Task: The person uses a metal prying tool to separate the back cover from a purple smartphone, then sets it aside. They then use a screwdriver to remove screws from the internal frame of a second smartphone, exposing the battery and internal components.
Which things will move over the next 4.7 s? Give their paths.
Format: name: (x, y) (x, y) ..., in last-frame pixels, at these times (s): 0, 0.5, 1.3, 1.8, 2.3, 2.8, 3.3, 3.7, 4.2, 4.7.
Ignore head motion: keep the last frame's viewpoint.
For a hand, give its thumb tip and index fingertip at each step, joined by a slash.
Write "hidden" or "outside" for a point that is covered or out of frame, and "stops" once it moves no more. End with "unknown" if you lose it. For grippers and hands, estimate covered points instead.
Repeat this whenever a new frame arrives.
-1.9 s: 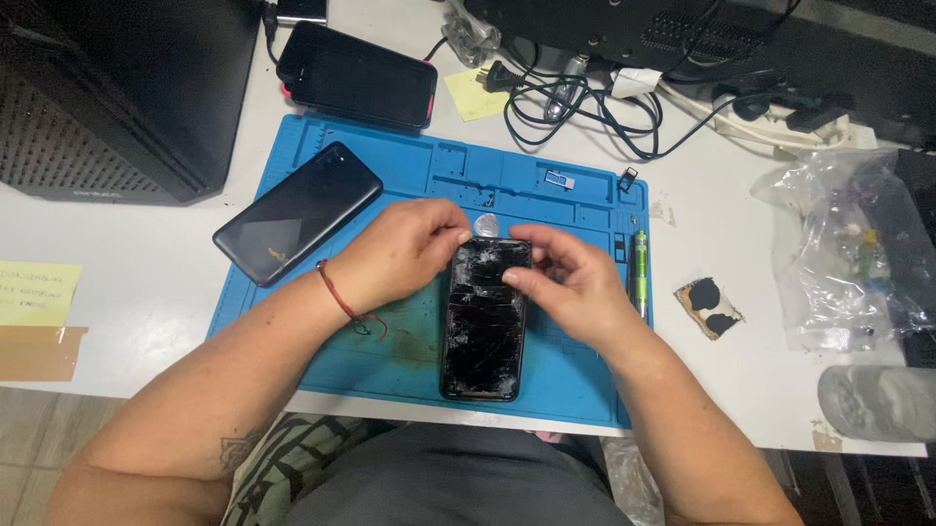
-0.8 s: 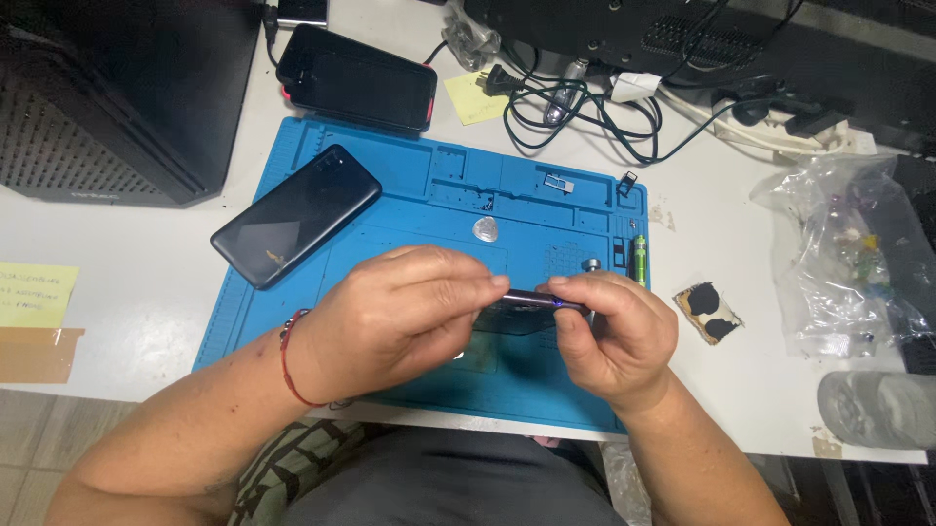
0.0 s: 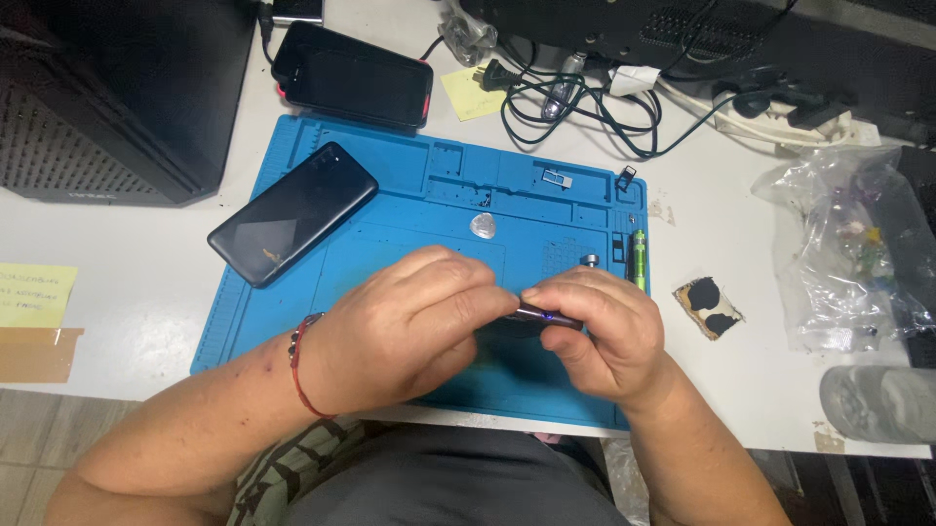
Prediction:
purple smartphone with cracked screen: (526, 319) (522, 316) (514, 309) (513, 306) (514, 306) (512, 311) (508, 312) (523, 317) (526, 326) (537, 353)
translucent yellowed phone case: (531, 313) (527, 307) (522, 289) (519, 284) (520, 283) (519, 286) (517, 278) (522, 285) (519, 298) (533, 306)
left hand: (460, 307)/(508, 307) (464, 297)/(488, 315) (473, 292)/(477, 284) (468, 299)/(489, 277) (462, 291)/(500, 272) (471, 286)/(511, 269) (474, 276)/(507, 285) (507, 320)/(510, 303) (501, 342)/(509, 310) (504, 361)/(510, 341)
right hand: (552, 341)/(535, 297) (553, 338)/(535, 292) (550, 308)/(542, 274) (548, 303)/(546, 268) (550, 311)/(545, 271) (547, 306)/(531, 276) (538, 315)/(529, 267) (560, 306)/(534, 283) (573, 332)/(525, 281) (590, 294)/(539, 261)

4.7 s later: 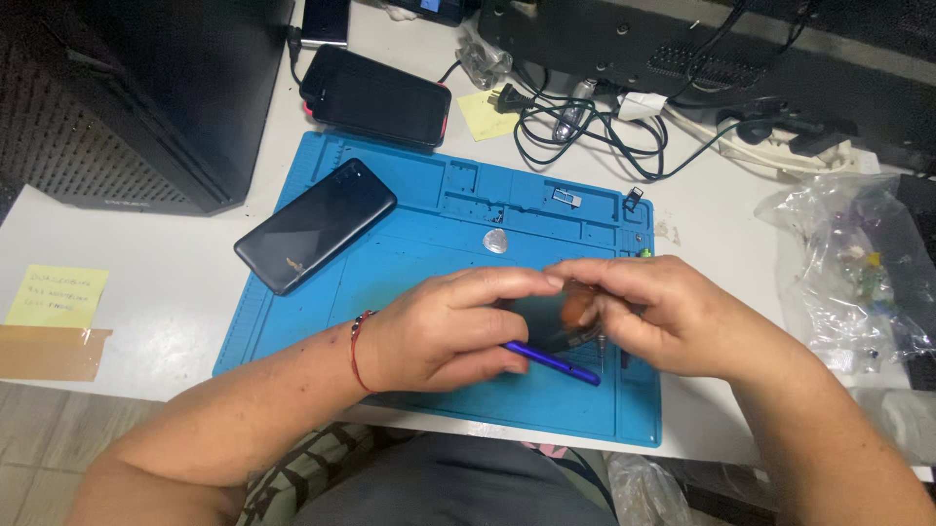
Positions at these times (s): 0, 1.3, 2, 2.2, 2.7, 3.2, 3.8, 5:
purple smartphone with cracked screen: (548, 361) (609, 251) (593, 250) (587, 251) (552, 255) (458, 195) (464, 223) (452, 204)
translucent yellowed phone case: (548, 314) (467, 240) (300, 206) (315, 212) (301, 207) stops
small silvery prying pick: (496, 241) (496, 241) (496, 241) (496, 241) (496, 241) (496, 241) (483, 248) (447, 256)
left hand: (518, 367)/(524, 348) (442, 215)/(462, 189) (270, 163)/(307, 112) (305, 164)/(312, 117) (512, 290)/(527, 251) (426, 224)/(440, 204) (425, 241)/(445, 226) (413, 222)/(431, 208)
right hand: (600, 306)/(552, 273) (676, 226)/(669, 218) (650, 228)/(645, 208) (645, 230)/(640, 214) (617, 241)/(617, 222) (508, 267)/(509, 245) (484, 248)/(510, 242) (446, 258)/(455, 240)

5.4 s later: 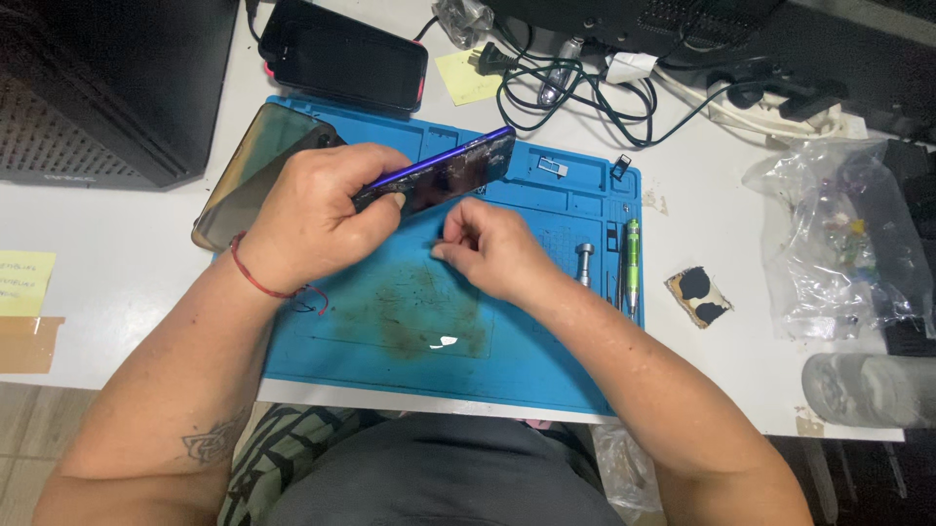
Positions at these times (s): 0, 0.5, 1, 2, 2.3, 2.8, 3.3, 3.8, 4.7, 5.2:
purple smartphone with cracked screen: (434, 174) (488, 247) (486, 253) stops
small silvery prying pick: (479, 235) (559, 239) (549, 245) (540, 251) (540, 249) (541, 250) (532, 262) (528, 264) (523, 258) (522, 257)
left hand: (394, 192)/(409, 179) (449, 260)/(463, 244) (449, 266)/(464, 251) (451, 268)/(454, 260) (453, 272)/(461, 261) (472, 258)/(493, 246) (471, 259)/(488, 254) stops
right hand: (440, 254)/(448, 241) (557, 244)/(569, 242) (550, 245)/(563, 254) (540, 250)/(549, 262) (538, 253)/(553, 263) (540, 251)/(552, 262) (534, 258)/(543, 273) (530, 257)/(540, 274) (522, 251)/(532, 273) (518, 250)/(528, 273)

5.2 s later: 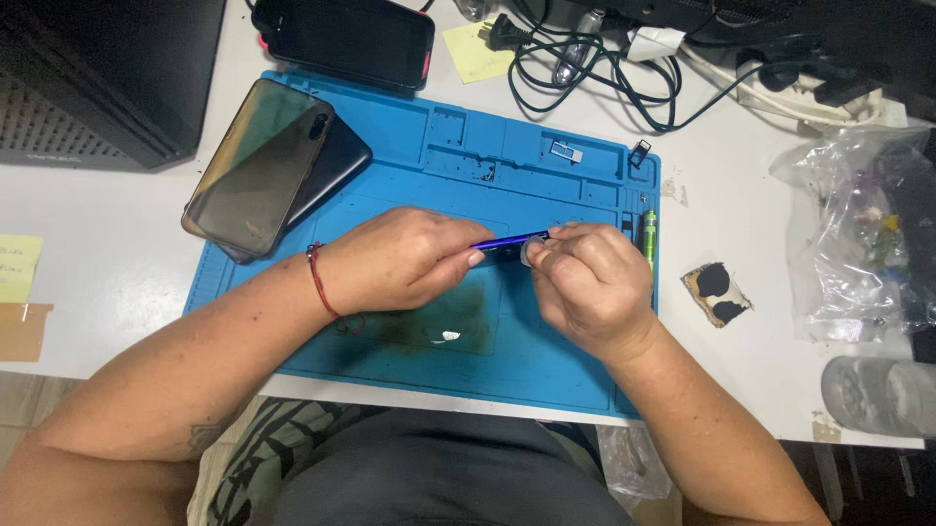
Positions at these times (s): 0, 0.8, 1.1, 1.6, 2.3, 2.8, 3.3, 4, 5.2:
small silvery prying pick: (531, 251) (528, 259) (528, 264) (533, 257) (544, 254) (541, 249) (538, 249) (532, 244) (556, 250)
right hand: (527, 242)/(537, 266) (523, 252)/(528, 261) (526, 249)/(527, 264) (538, 258)/(530, 250) (556, 246)/(546, 250) (542, 247)/(537, 244) (541, 245)/(532, 247) (530, 240)/(523, 239) (553, 248)/(560, 258)

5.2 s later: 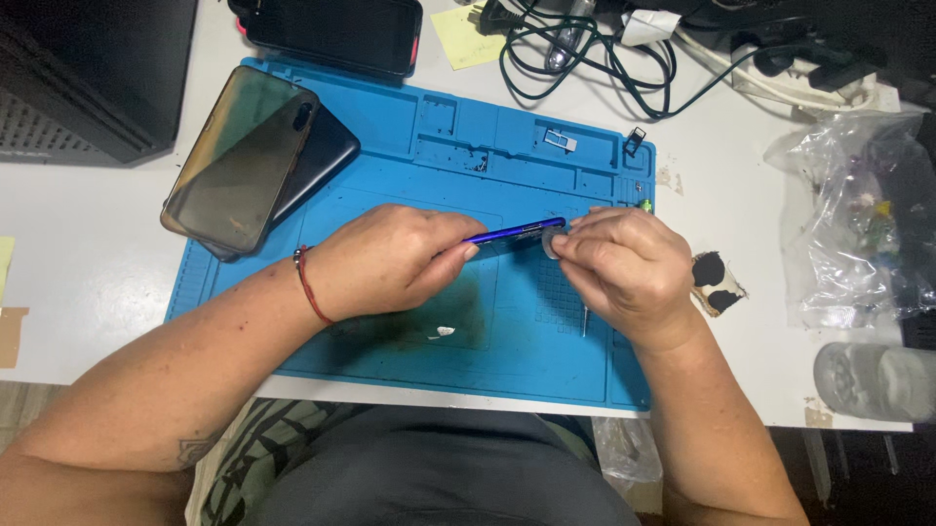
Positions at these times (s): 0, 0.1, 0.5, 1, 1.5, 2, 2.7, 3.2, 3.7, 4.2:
small silvery prying pick: (553, 243) (550, 244) (547, 242) (542, 239) (539, 234) (551, 231) (568, 227) (565, 228) (554, 227) (544, 218)
right hand: (550, 240)/(557, 250) (548, 237)/(556, 250) (542, 235)/(554, 251) (539, 230)/(544, 243) (556, 234)/(548, 233) (551, 232)/(546, 232) (574, 233)/(565, 224) (567, 233)/(563, 231) (554, 226)/(553, 235) (541, 222)/(546, 225)

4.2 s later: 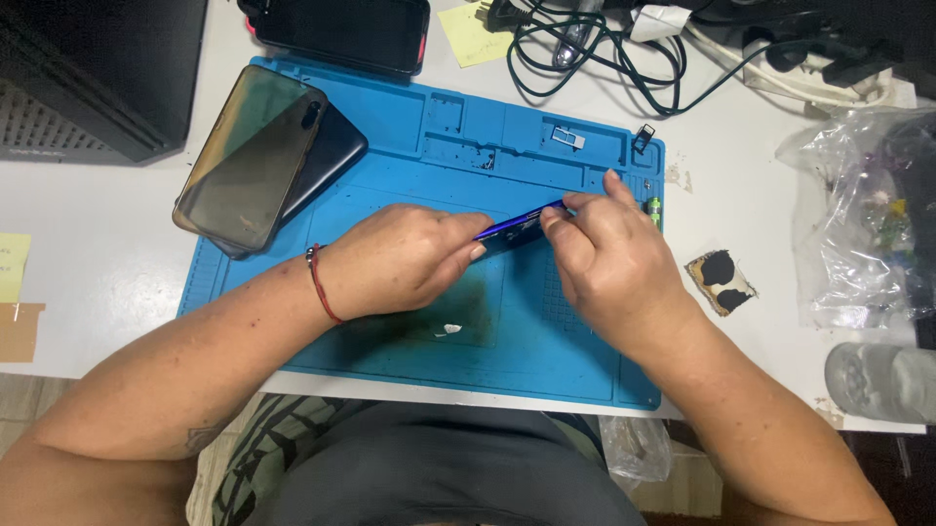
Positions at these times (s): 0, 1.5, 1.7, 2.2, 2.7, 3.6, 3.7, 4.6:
small silvery prying pick: (553, 215) hidden (558, 223) (545, 232) (546, 236) (537, 238) (539, 239) (535, 247)
right hand: (550, 219)/(555, 222) (558, 224)/(553, 217) (560, 225)/(557, 226) (541, 236)/(543, 243) (544, 238)/(547, 249) (535, 238)/(537, 247) (538, 241)/(541, 249) (530, 246)/(533, 255)

